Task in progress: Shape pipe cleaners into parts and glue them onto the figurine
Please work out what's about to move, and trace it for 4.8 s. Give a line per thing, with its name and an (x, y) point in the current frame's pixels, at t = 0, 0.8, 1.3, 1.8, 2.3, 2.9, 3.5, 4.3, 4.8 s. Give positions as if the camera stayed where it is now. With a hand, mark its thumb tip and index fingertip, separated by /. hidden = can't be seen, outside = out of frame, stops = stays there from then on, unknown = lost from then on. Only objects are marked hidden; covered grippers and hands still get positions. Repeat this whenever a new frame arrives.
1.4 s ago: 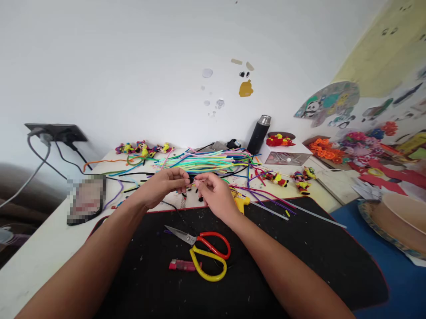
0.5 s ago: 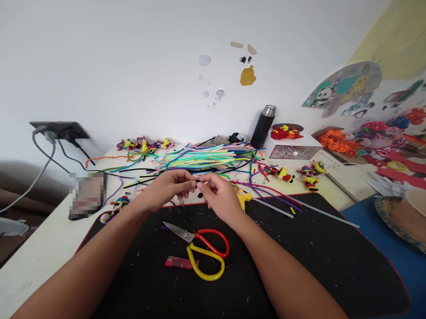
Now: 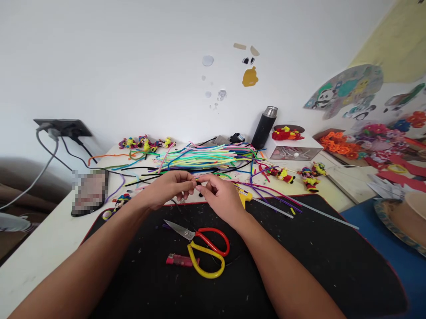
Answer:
left hand: (200, 187)/(194, 190) (202, 185)/(192, 192) (199, 183)/(190, 190) (200, 190)/(193, 192) (201, 189)/(194, 193) (199, 191)/(190, 195) (202, 193)/(190, 197) (201, 181)/(194, 189) (199, 187)/(200, 183)
right hand: (197, 187)/(196, 181) (198, 188)/(194, 182) (198, 187)/(192, 181) (198, 187)/(194, 185) (197, 186)/(197, 187) (196, 190)/(196, 189) (195, 191)/(197, 191) (200, 184)/(202, 188) (200, 183)/(202, 187)

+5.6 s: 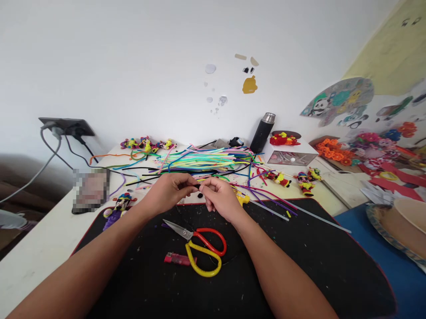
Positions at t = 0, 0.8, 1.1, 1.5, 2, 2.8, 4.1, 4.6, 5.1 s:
left hand: (198, 188)/(198, 190) (196, 189)/(198, 190) (196, 186)/(196, 186) (197, 190)/(200, 184) (195, 188)/(197, 188) (196, 190)/(198, 193) (197, 184)/(197, 176) (198, 187)/(200, 179) (199, 190)/(196, 192)
right hand: (199, 187)/(201, 191) (198, 188)/(200, 192) (201, 181)/(199, 186) (199, 186)/(199, 189) (201, 183)/(201, 187) (201, 182)/(201, 185) (196, 188)/(196, 181) (195, 191)/(193, 187) (198, 188)/(196, 189)

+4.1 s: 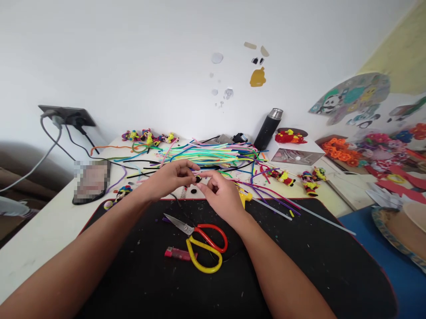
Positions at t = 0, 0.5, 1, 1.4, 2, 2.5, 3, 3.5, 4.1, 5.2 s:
small black pipe cleaner piece: (198, 179) (199, 182) (198, 183) (197, 186) (195, 196) (197, 182) stops
left hand: (200, 179)/(200, 172) (200, 183)/(203, 175) (201, 185)/(198, 188) (203, 194)/(202, 189) (196, 187)/(197, 186) (194, 195)/(202, 196) (197, 183)/(197, 186) (202, 183)/(199, 177) (204, 186)/(196, 188) (200, 182)/(194, 188)
right hand: (199, 184)/(199, 177) (197, 186)/(196, 182) (201, 184)/(199, 184) (200, 185)/(198, 185) (205, 179)/(202, 179) (202, 181)/(199, 181) (201, 182)/(198, 181) (201, 183)/(199, 182) (202, 181)/(202, 184) (199, 187)/(196, 180)

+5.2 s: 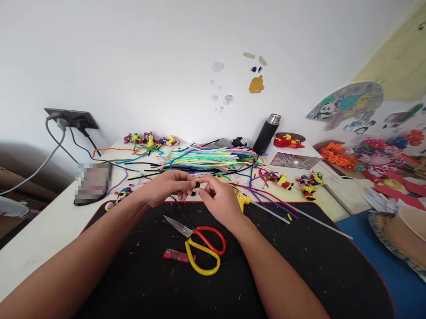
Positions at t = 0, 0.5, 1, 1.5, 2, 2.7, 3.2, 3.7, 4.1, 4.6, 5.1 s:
left hand: (200, 184)/(194, 190) (198, 190)/(191, 193) (199, 193)/(192, 195) (199, 186)/(191, 192) (201, 187)/(193, 192) (199, 187)/(198, 186) (199, 187)/(199, 188) (199, 192)/(198, 192) (199, 194)/(197, 194) (198, 188)/(196, 192) (200, 187)/(195, 194)
right hand: (199, 190)/(196, 182) (197, 191)/(193, 187) (197, 193)/(195, 191) (197, 189)/(195, 185) (200, 184)/(200, 189) (202, 183)/(201, 187) (201, 183)/(202, 189) (200, 186)/(202, 191) stops

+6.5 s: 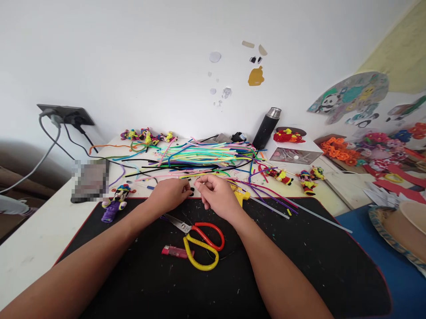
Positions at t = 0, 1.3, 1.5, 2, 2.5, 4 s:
left hand: (189, 190)/(186, 193) (187, 186)/(189, 188) (187, 186)/(187, 191) (191, 187)/(193, 191) (186, 182)/(188, 183) (195, 184)/(197, 184)

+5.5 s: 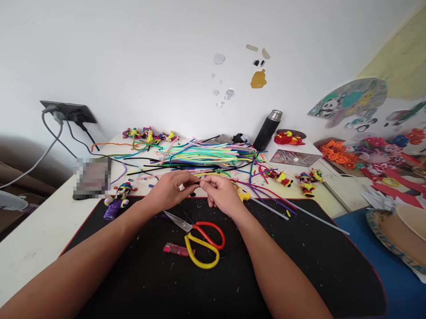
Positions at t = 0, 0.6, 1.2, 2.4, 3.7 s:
small black pipe cleaner piece: (198, 183) (197, 181) (196, 184) (191, 181) (195, 192)
left hand: (197, 185)/(199, 184) (194, 178)/(190, 184) (195, 182)/(192, 189) (188, 183)/(189, 185) (190, 184)/(191, 186)

